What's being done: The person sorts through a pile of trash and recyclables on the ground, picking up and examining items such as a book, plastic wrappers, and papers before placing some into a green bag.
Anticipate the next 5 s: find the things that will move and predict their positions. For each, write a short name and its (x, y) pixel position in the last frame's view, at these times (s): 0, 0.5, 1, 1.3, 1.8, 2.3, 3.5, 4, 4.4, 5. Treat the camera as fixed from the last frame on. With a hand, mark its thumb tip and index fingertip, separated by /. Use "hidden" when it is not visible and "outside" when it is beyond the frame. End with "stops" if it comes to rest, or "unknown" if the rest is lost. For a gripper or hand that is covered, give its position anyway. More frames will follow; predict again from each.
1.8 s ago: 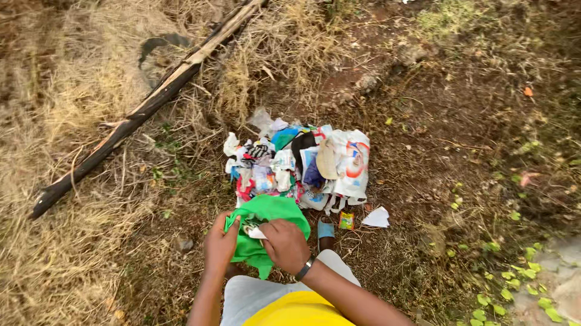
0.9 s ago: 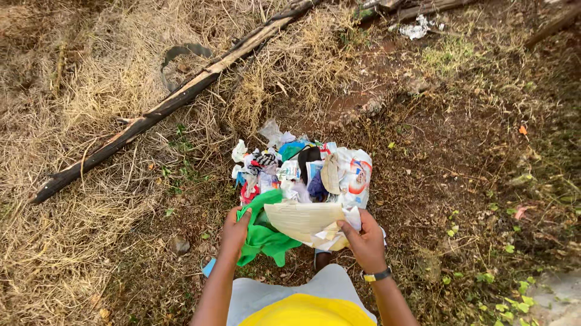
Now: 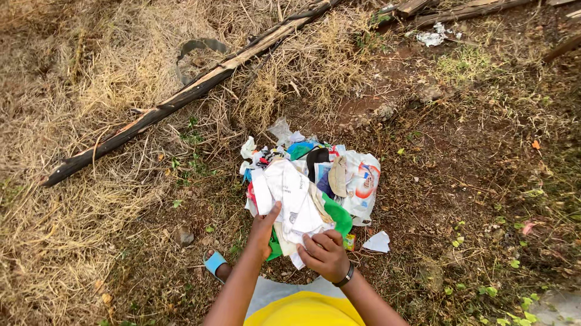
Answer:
green bag: (334, 217) (247, 236) (251, 241) (330, 247) (248, 232) (312, 237) (269, 254) (280, 208) (286, 208) (291, 218)
bundle of white paper and beige husk: (292, 206) (286, 208) (291, 215) (298, 218) (285, 224) (280, 241) (306, 157) stops
left hand: (278, 203)/(281, 204) (276, 208)/(276, 205) (279, 212)/(281, 209) (280, 214)/(279, 214) (279, 222)/(280, 217) (271, 243)/(266, 243) (258, 265)/(253, 263) (260, 211)/(254, 207) (264, 202)/(260, 197) (275, 211)/(272, 201)
right hand: (304, 252)/(299, 248) (293, 257)/(301, 223) (316, 221)/(316, 208) (332, 216)/(329, 208) (293, 243)/(302, 234) (292, 245)/(290, 238) (303, 183)/(307, 171) (296, 222)/(282, 219) (293, 217)/(287, 211) (280, 237)/(276, 230)

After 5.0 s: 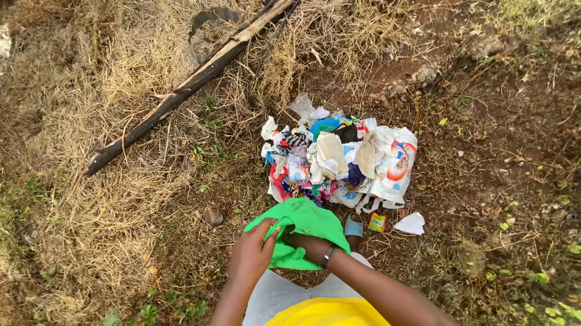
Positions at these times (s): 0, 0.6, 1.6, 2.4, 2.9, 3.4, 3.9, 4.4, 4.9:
green bag: (300, 230) (294, 234) (305, 226) (306, 213) (313, 203) (293, 236) (307, 211) (275, 230) (277, 235)
yellow plastic wrapper: hidden (304, 228) (307, 208) (273, 220) (278, 209) (293, 210) (293, 219) (351, 195) (379, 171)
left hand: (277, 231)/(275, 219) (284, 217)/(282, 207) (281, 196)/(291, 198) (269, 201)/(282, 199) (279, 201)/(288, 209) (286, 213)/(288, 209) (285, 228)/(284, 222) (263, 245)/(257, 232) (261, 250)/(251, 240)
right hand: (291, 243)/(288, 235) (311, 240)/(308, 215) (315, 221)/(319, 195) (296, 249)/(283, 243) (295, 238)/(288, 223) (312, 211)/(308, 200) (305, 226)/(304, 222) (351, 206)/(357, 205) (357, 194)/(368, 186)

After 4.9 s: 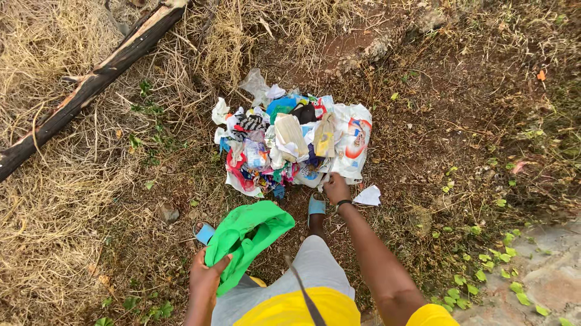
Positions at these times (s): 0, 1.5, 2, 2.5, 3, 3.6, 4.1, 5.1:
green bag: (245, 237) (253, 242) (249, 232) (251, 213) (260, 193) (258, 182) (281, 200) (235, 206)
left hand: (230, 256)/(218, 246) (207, 237)/(210, 231) (221, 220)/(212, 224) (237, 205)/(227, 198) (252, 191)/(247, 187) (278, 178)/(272, 175) (283, 195)/(276, 189) (205, 177)/(197, 164)
right hand: (325, 180)/(334, 170) (284, 264)/(270, 231) (272, 235)/(275, 209) (255, 216)/(248, 202) (288, 175)/(287, 157) (294, 156)/(291, 144) (279, 160)/(272, 153) (306, 183)/(303, 172)

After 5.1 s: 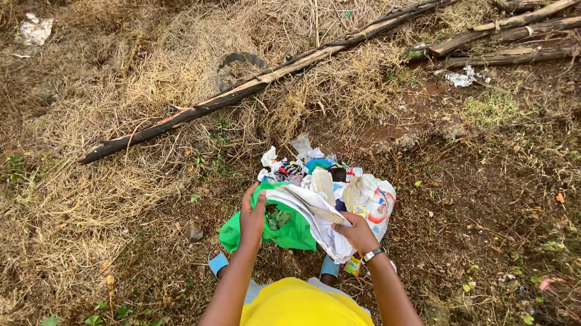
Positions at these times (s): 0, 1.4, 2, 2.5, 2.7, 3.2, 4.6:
green bag: (274, 225) (290, 244) (292, 245) (292, 250) (291, 251) (290, 257) (270, 255)
folded science paper with husk strip: (314, 217) (301, 193) (301, 195) (289, 202) (285, 204) (282, 201) (350, 174)
left hand: (262, 193)/(257, 184) (294, 210)/(302, 211) (296, 211)/(297, 204) (291, 215)/(293, 206) (287, 216)/(288, 203) (283, 213)/(287, 205) (258, 270)/(249, 263)
right hand: (333, 227)/(332, 219) (325, 207)/(317, 201) (326, 212)/(325, 196) (312, 228)/(301, 218) (310, 231)/(300, 225) (310, 233)/(299, 227) (349, 202)/(359, 192)

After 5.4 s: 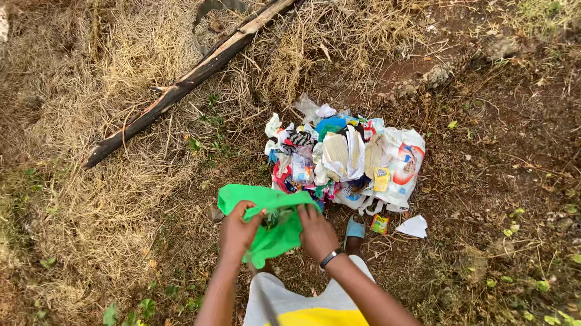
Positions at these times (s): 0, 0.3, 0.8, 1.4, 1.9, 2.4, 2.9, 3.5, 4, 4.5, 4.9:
green bag: (270, 219) (274, 222) (291, 234) (270, 234) (290, 242) (296, 236) (256, 243) (275, 263) (274, 254) (271, 247) (278, 283)
stained white printed sheet: hidden hidden hidden hidden (290, 233) (338, 235) (341, 241) (306, 205) (301, 207) (302, 206) (285, 221)
left hand: (265, 212)/(254, 208) (261, 217)/(247, 207) (270, 212)/(269, 200) (286, 226)/(281, 212) (266, 211)/(268, 204) (286, 219)/(281, 206) (305, 227)/(296, 197) (286, 211)/(287, 204) (280, 209)/(279, 202) (277, 205)/(284, 199) (288, 209)/(306, 202)
right hand: (305, 234)/(299, 207) (314, 228)/(311, 203) (317, 237)/(326, 205) (274, 225)/(271, 214) (304, 237)/(297, 226) (359, 220)/(354, 213) (354, 202)/(345, 200) (358, 209)/(327, 210) (339, 231)/(331, 214) (330, 234)/(320, 218) (276, 269)/(275, 250)

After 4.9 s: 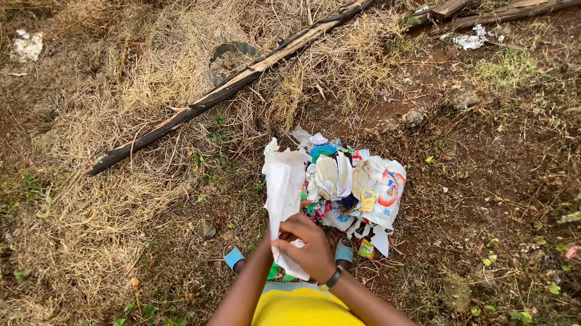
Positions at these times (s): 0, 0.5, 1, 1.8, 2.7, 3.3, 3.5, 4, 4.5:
green bag: (277, 271) (314, 225) (300, 221) (295, 221) (266, 220) (269, 224) (264, 225) (270, 239) (266, 231)
stained white printed sheet: (286, 208) (276, 208) (266, 208) (262, 206) (295, 192) (348, 199) (377, 181) (356, 179) (356, 179)
left hand: (288, 202)/(304, 199) (282, 203)/(313, 205) (276, 193)/(301, 193) (272, 196)/(287, 198) (280, 206)/(280, 211) (272, 237)/(264, 211) (263, 247)/(257, 219) (251, 250)/(245, 233) (261, 221)/(261, 210)
right hand: (279, 243)/(278, 227) (267, 259)/(260, 227) (267, 298)/(262, 250) (288, 269)/(274, 255) (324, 234)/(322, 227) (355, 216)/(353, 214) (374, 200)/(373, 197) (336, 203)/(335, 205) (283, 237)/(271, 233)

